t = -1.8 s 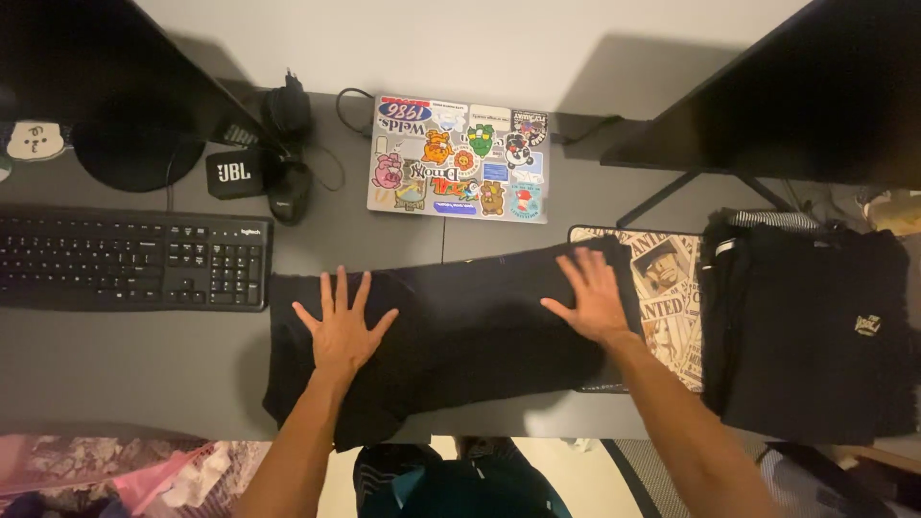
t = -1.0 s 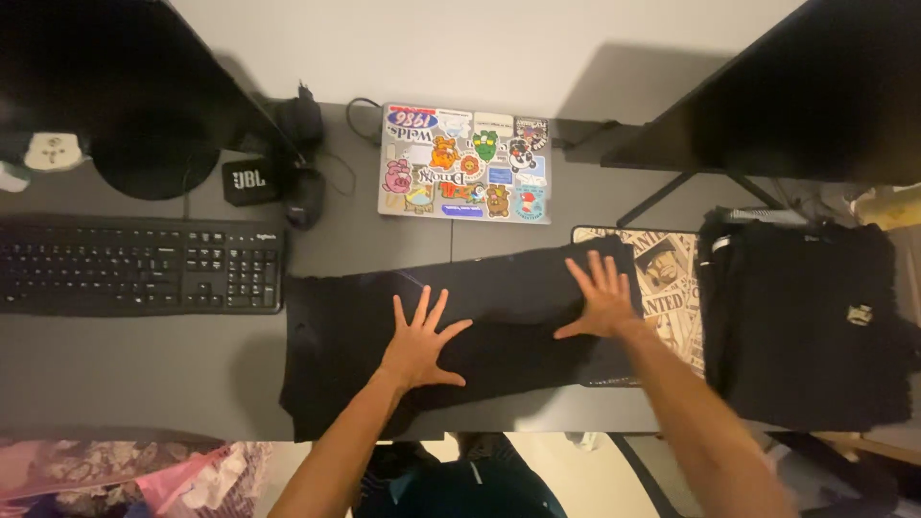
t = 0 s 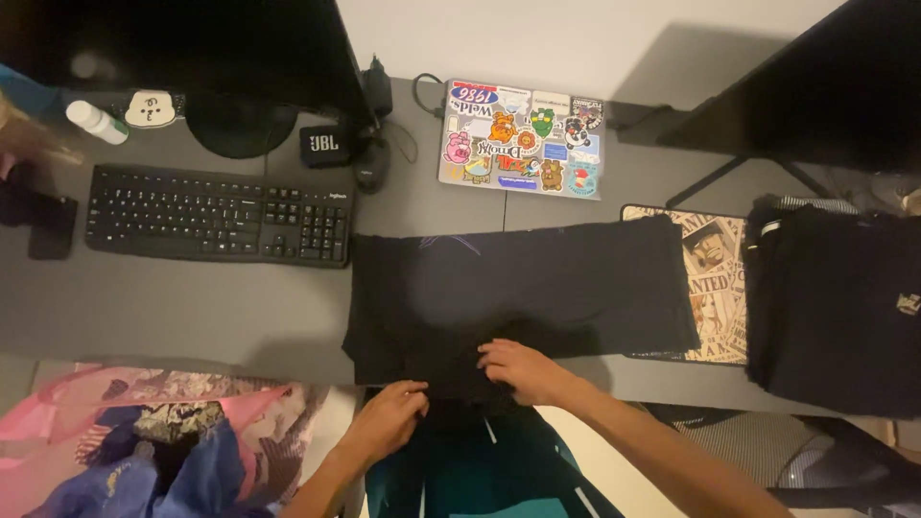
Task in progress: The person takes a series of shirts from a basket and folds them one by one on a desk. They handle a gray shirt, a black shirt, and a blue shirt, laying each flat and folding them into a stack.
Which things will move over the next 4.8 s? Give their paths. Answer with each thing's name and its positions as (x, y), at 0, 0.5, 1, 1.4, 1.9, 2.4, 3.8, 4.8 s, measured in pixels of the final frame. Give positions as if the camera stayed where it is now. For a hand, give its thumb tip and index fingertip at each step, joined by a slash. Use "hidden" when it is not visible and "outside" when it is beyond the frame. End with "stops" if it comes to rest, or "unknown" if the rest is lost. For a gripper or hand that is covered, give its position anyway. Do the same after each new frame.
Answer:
left hand: (412, 414)/(419, 405) (395, 315)/(400, 328) (395, 297)/(369, 294) (407, 338)/(396, 326) (381, 451)/(386, 439) (384, 425)/(395, 414) (381, 289)/(372, 297) (479, 323)/(447, 270)
right hand: (506, 389)/(493, 382) (472, 302)/(478, 306) (482, 289)/(485, 293) (480, 327)/(478, 315) (497, 434)/(494, 420) (517, 415)/(510, 403) (484, 279)/(491, 286) (657, 282)/(684, 285)

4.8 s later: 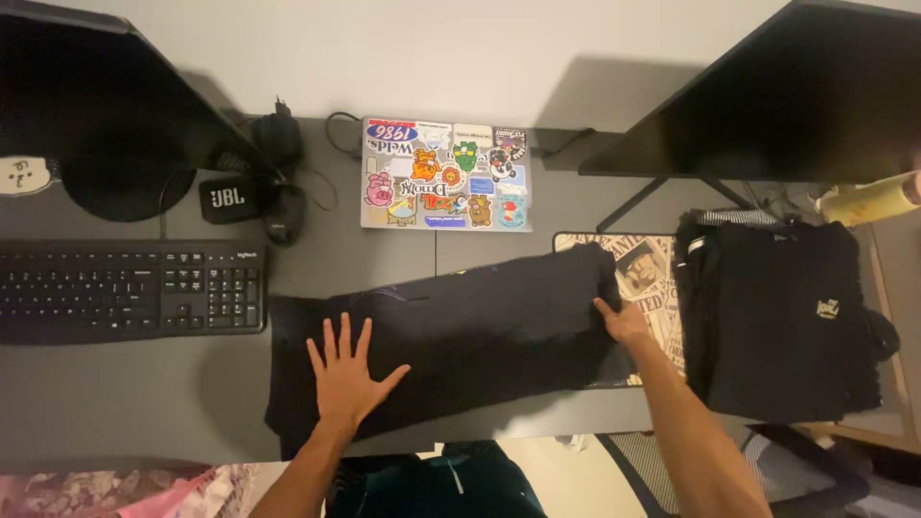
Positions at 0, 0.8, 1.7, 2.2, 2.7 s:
black T-shirt with teddy bear print: (449, 338) (418, 367) (385, 355) (390, 341) (508, 432)
left hand: (407, 369)/(367, 315) (333, 299)/(366, 303) (420, 374)/(407, 328) (392, 344)/(373, 310) (453, 349)/(484, 350)
right hand: (596, 298)/(623, 297) (507, 303)/(519, 274) (467, 313)/(477, 282) (459, 312)/(468, 303) outside/(551, 495)

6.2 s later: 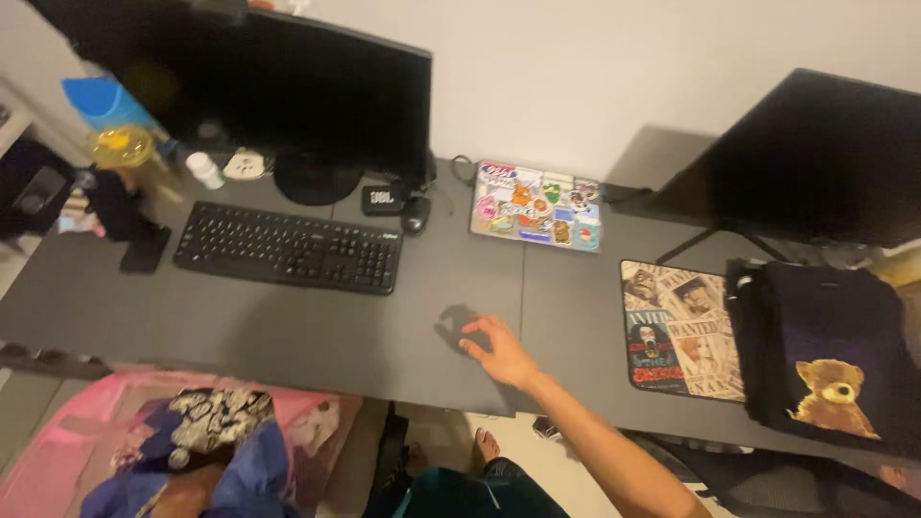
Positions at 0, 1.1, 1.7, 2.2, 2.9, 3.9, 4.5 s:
blue T-shirt with yellow lettering: (202, 472) outside (306, 406) (411, 373) (522, 338) (533, 346) (539, 351)
navy sock with red and white stripes: hidden (179, 492) outside (223, 351) (259, 309) stops
left hand: (216, 493)/(213, 494) outside outside (171, 311)/(159, 319) (510, 386)/(500, 362) (540, 381)/(532, 364) (505, 303)/(500, 301)
right hand: (463, 348)/(465, 333) outside/(228, 503) (334, 324)/(325, 314) unknown

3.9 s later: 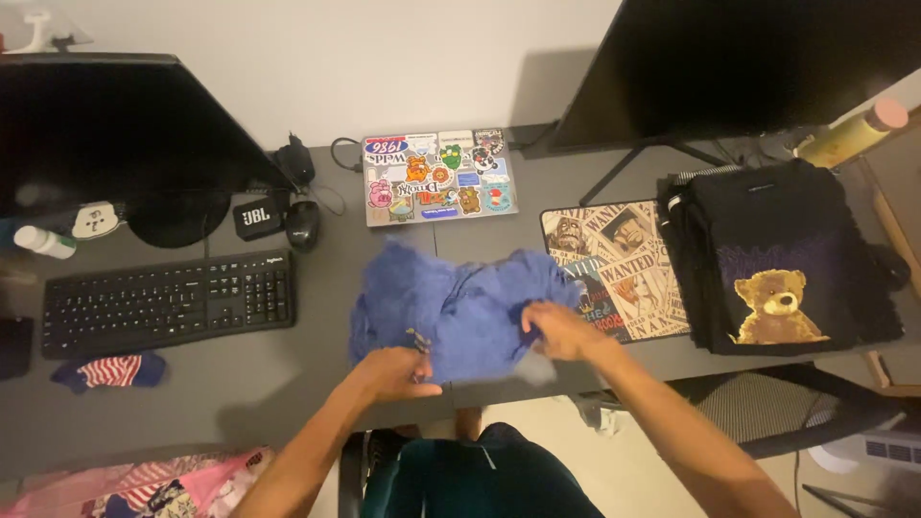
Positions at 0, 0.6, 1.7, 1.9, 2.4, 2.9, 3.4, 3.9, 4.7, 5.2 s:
blue T-shirt with yellow lettering: (460, 317) (470, 318) (447, 265) (410, 264) (405, 294) (389, 343) (366, 325) (363, 235) (448, 299) (459, 308)
left hand: (439, 377)/(429, 359) (384, 300)/(382, 297) (300, 225)/(315, 224) (262, 234)/(273, 235) (298, 388)/(275, 362) (389, 288)/(398, 222) (319, 204)/(348, 177) (128, 41)/(173, 49) (398, 332)/(397, 322) (411, 340)/(407, 335)
right hand: (533, 341)/(528, 321) (508, 354)/(511, 350) (625, 239)/(617, 227) (623, 245)/(622, 237) (485, 262)/(512, 262) (425, 300)/(427, 287) (429, 294)/(439, 279) (586, 118)/(567, 131) (559, 337)/(545, 322) (564, 367)/(537, 333)

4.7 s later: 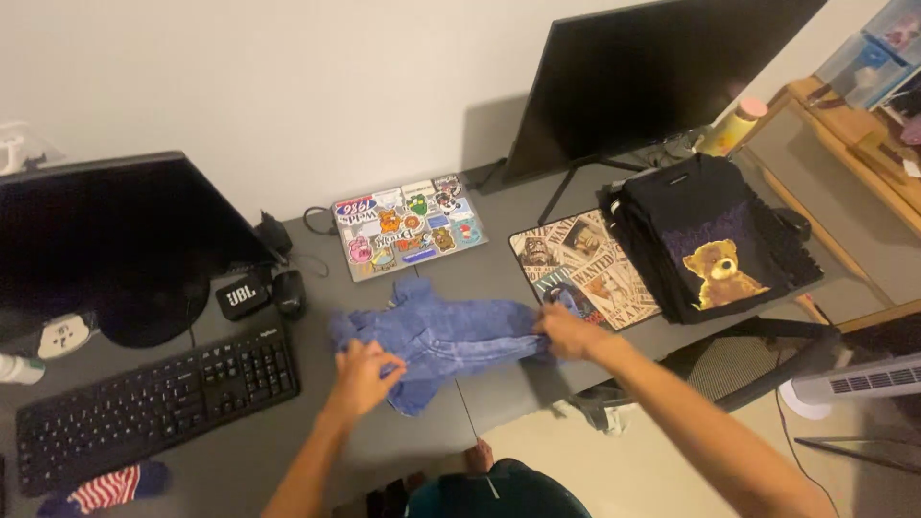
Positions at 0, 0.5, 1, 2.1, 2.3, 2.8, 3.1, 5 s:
blue T-shirt with yellow lettering: (439, 338) (454, 344) (455, 335) (454, 177) (474, 183) (534, 251) (574, 268) (542, 125)
left hand: (404, 373)/(401, 363) (415, 380)/(410, 377) (415, 375)/(407, 373) outside/(188, 37) (277, 46)/(221, 89) (350, 158)/(349, 148) (451, 237)/(438, 230) unknown
right hand: (552, 347)/(536, 336) (563, 373)/(532, 347) (555, 353)/(559, 345) (799, 13)/(789, 34) outside (744, 29)/(747, 29) (639, 84)/(634, 83) outside

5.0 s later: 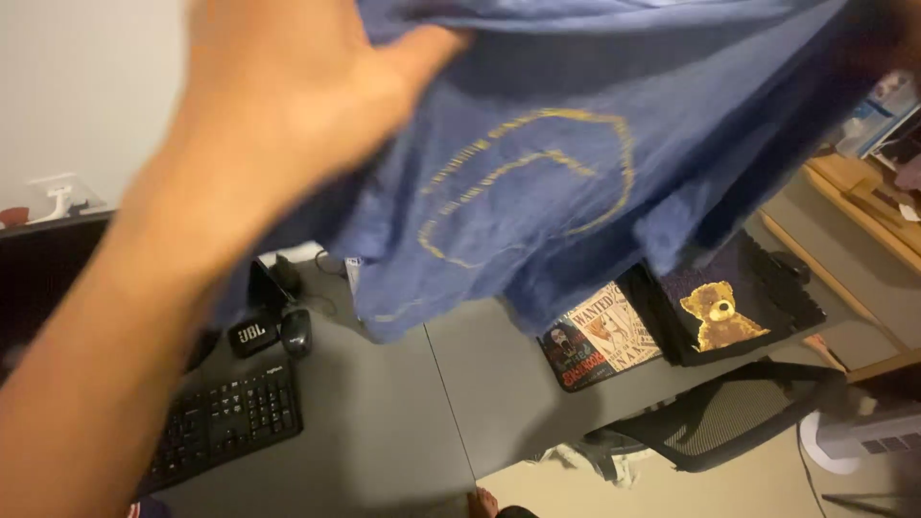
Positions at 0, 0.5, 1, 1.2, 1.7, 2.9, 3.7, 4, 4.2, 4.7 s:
blue T-shirt with yellow lettering: (540, 173) (612, 251) (521, 349) (479, 329) (476, 324) (477, 343) (465, 340) (465, 344) stops
right hand: outside (712, 42)/(710, 50) (492, 201)/(497, 193) (436, 247)/(444, 226) (594, 398)/(611, 411) (604, 396)/(600, 407) (616, 473)/(618, 480) (678, 464)/(690, 451) (654, 514)/(659, 491) (620, 487)/outside

